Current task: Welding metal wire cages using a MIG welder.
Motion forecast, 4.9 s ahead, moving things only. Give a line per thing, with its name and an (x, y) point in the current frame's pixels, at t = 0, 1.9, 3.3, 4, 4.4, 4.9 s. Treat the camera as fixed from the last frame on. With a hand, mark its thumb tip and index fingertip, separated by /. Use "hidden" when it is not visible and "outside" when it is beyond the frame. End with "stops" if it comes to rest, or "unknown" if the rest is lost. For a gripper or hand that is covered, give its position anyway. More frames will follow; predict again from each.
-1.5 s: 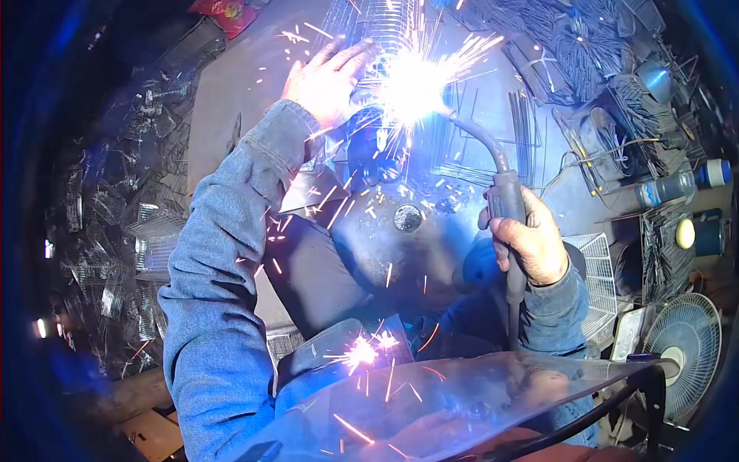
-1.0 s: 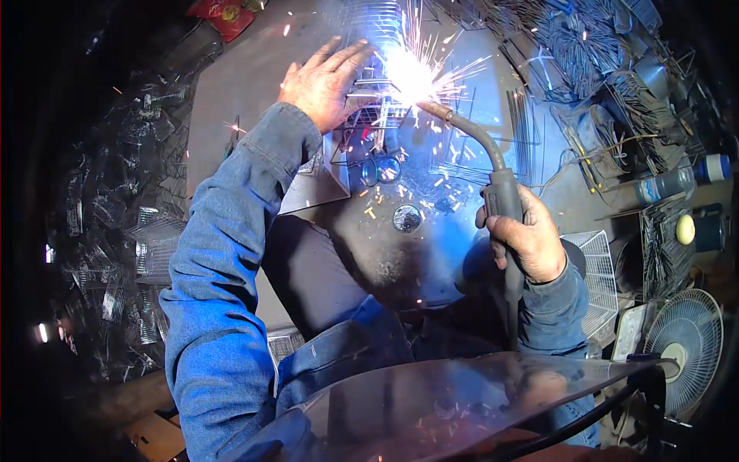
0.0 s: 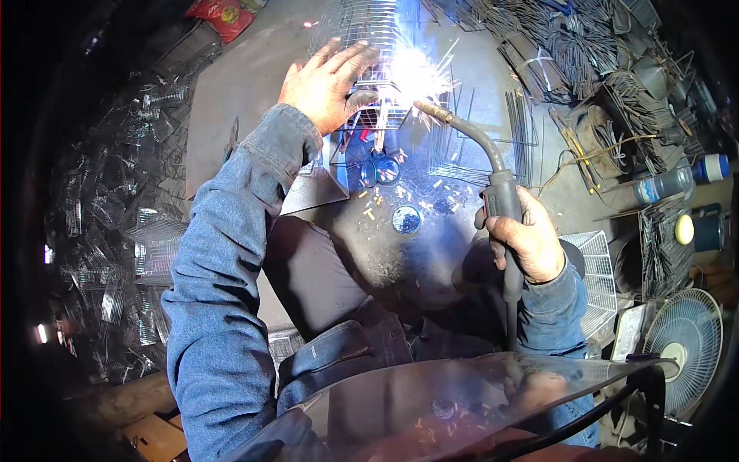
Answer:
MIG welding torch: (502, 188) (534, 146) (496, 121) (505, 119) (494, 130) (488, 133)
long wire cage: (372, 60) (374, 38) (349, 35) (367, 40) stops
left hand: (375, 100)/(375, 51) (390, 112)/(442, 41) (463, 17)/(465, 8) (425, 44)/(436, 4) (425, 44)/(442, 6) (408, 32)/(433, 3)
right hand: (495, 224)/(489, 202) (539, 156)/(531, 142) (492, 130)/(490, 124) (503, 125)/(499, 119) (492, 133)/(481, 132) (489, 137)/(476, 139)

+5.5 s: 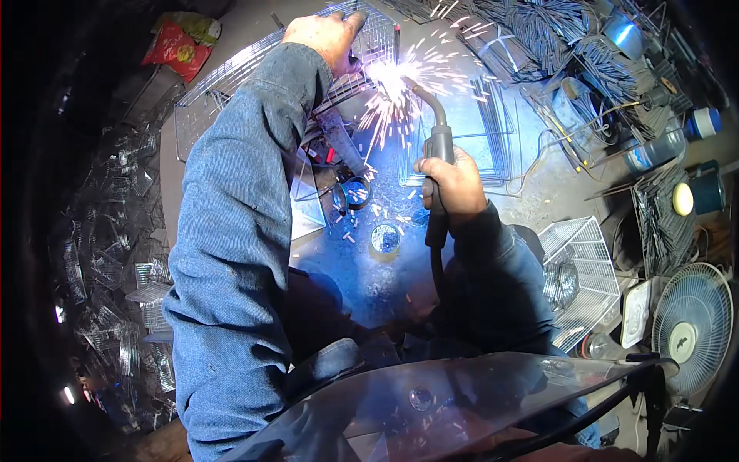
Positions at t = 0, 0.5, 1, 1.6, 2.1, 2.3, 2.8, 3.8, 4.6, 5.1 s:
MIG welding torch: (441, 141) (481, 188) hidden hidden hidden (427, 331) (427, 331) (427, 331) (442, 321) (450, 266)
long wire cage: (291, 75) (303, 71) (282, 79) (288, 82) (287, 86) (287, 86) (287, 86) (297, 104) stops
small square wire mesh panel: hidden hidden (545, 268) (547, 269) (558, 188) (377, 234) (294, 189) (319, 177) hidden hidden
left hand: (347, 61)/(363, 13) (371, 62)/(370, 8) (223, 87)/(218, 67) (246, 90)/(233, 65) (403, 184)/(386, 118) (398, 246)/(373, 204) (239, 201)/(237, 167) (311, 156)/(292, 97) (297, 161)/(282, 102) (291, 162)/(277, 104)
right hand: (430, 161)/(429, 160) (472, 218)/(477, 205) (536, 282)/(551, 293) (551, 287)/(553, 287) (576, 249)/(575, 237) (399, 285)/(396, 257) (351, 158)/(356, 146) (341, 153)/(347, 148) (386, 288)/(396, 280) (462, 294)/(452, 256)

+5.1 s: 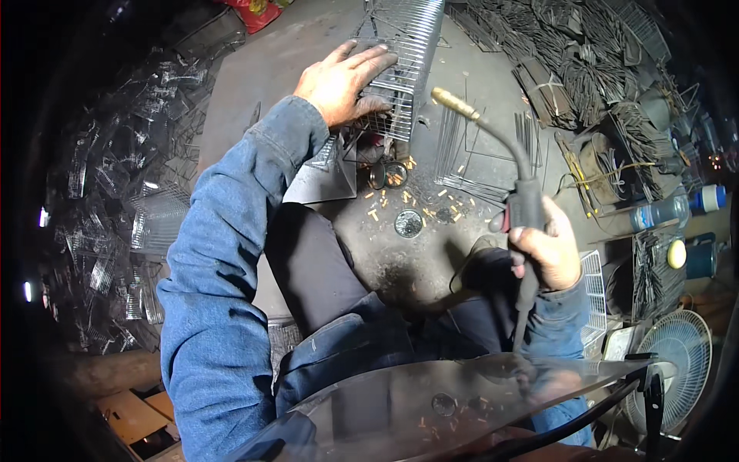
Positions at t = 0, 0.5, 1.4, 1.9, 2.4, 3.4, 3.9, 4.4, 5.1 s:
MIG welding torch: (527, 196) (506, 192) (496, 198) (480, 209) (476, 211) (580, 146) (556, 132) (543, 158) (537, 140)
long wire cage: (395, 64) (392, 72) (389, 74) (383, 86) (379, 81) (419, 72) (429, 55) (434, 56) (427, 55)
left hand: (387, 105)/(397, 55) (384, 102)/(392, 59) (384, 107)/(389, 54) (372, 111)/(390, 52) (362, 107)/(383, 52) (445, 92)/(459, 41) (462, 68)/(505, 41) (467, 66)/(506, 30) (465, 69)/(507, 38)
right hand: (520, 234)/(513, 208) (498, 231)/(491, 202) (489, 229)/(487, 197) (474, 240)/(464, 227) (468, 241)/(458, 223) (554, 171)/(547, 160) (529, 164)/(526, 152) (528, 190)/(523, 179) (511, 167)/(511, 159)

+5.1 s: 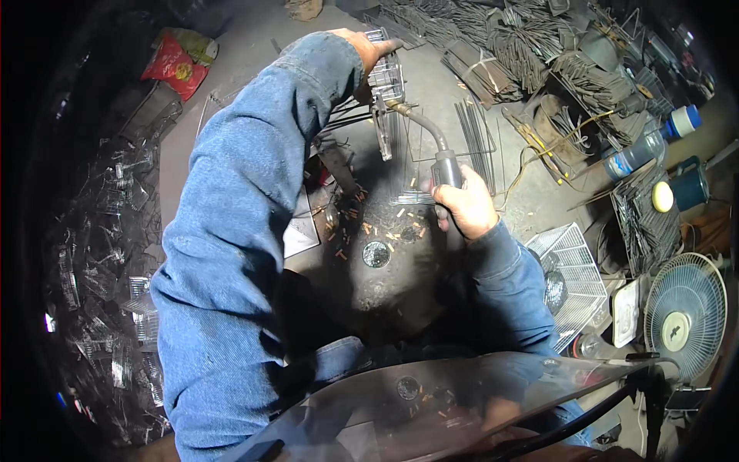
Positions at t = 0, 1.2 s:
MIG welding torch: (447, 165) (460, 155)
left hand: (361, 100)/(400, 44) (380, 80)/(392, 58)
right hand: (438, 191)/(439, 179) (445, 182)/(446, 163)

